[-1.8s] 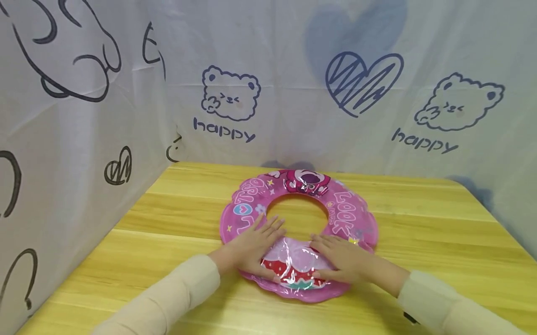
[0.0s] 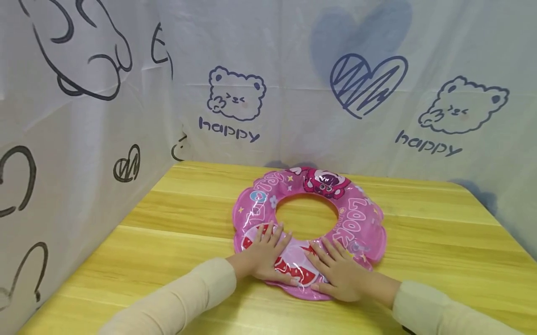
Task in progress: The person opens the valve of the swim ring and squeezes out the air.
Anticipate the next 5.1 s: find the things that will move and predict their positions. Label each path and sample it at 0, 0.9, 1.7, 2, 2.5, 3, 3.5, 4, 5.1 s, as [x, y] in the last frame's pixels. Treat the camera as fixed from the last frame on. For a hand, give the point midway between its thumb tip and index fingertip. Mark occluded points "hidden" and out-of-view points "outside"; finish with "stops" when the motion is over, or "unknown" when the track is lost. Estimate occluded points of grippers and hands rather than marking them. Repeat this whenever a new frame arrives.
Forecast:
left hand: [290, 250] [291, 251] [282, 250] [274, 255] [274, 248] [268, 232] [274, 242] [277, 254] [279, 254]
right hand: [304, 263] [304, 263] [304, 241] [325, 214] [336, 227] [334, 237] [330, 250] [328, 254] [324, 258]

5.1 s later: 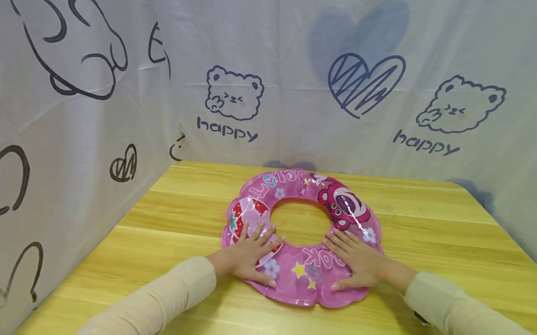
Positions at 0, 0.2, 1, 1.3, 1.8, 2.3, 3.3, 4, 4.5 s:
right hand: [322, 257] [322, 257] [322, 259] [322, 259] [322, 258] [322, 259] [309, 262] [304, 263] [303, 264]

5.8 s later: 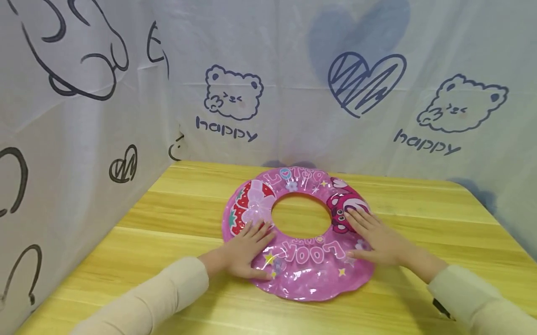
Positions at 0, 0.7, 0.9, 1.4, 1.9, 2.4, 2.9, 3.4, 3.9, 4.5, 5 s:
right hand: [340, 231] [341, 237] [339, 241] [335, 260] [335, 249] [333, 251] [331, 254] [331, 256] [327, 251] [315, 257] [313, 260]

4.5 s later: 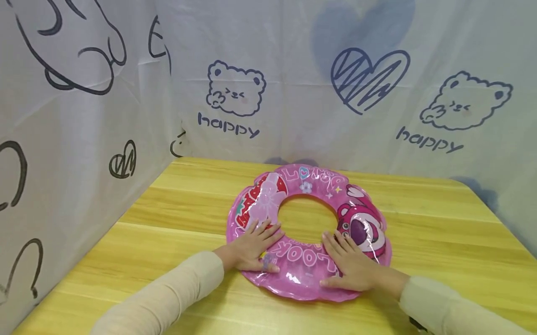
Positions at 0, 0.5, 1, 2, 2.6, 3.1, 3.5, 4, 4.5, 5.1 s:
right hand: [317, 254] [315, 257] [315, 254] [298, 255] [291, 259] [283, 268] [285, 266] [329, 245] [332, 248] [316, 250]

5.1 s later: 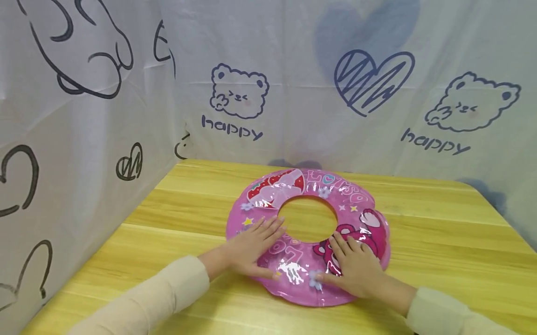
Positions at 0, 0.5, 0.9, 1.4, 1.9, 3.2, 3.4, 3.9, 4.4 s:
left hand: [281, 246] [304, 256] [306, 260] [307, 263] [306, 264] [293, 263] stops
right hand: [318, 252] [319, 252] [320, 256] [318, 259] [319, 260] [330, 257] [330, 256] [330, 249] [333, 243]

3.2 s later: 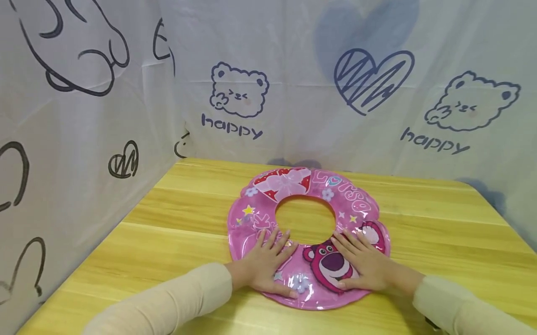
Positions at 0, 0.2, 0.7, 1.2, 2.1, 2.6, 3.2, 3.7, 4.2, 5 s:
right hand: [329, 255] [329, 255] [329, 248] [332, 242] [332, 233] [332, 228] [332, 224] [334, 211] [332, 215] [318, 217]

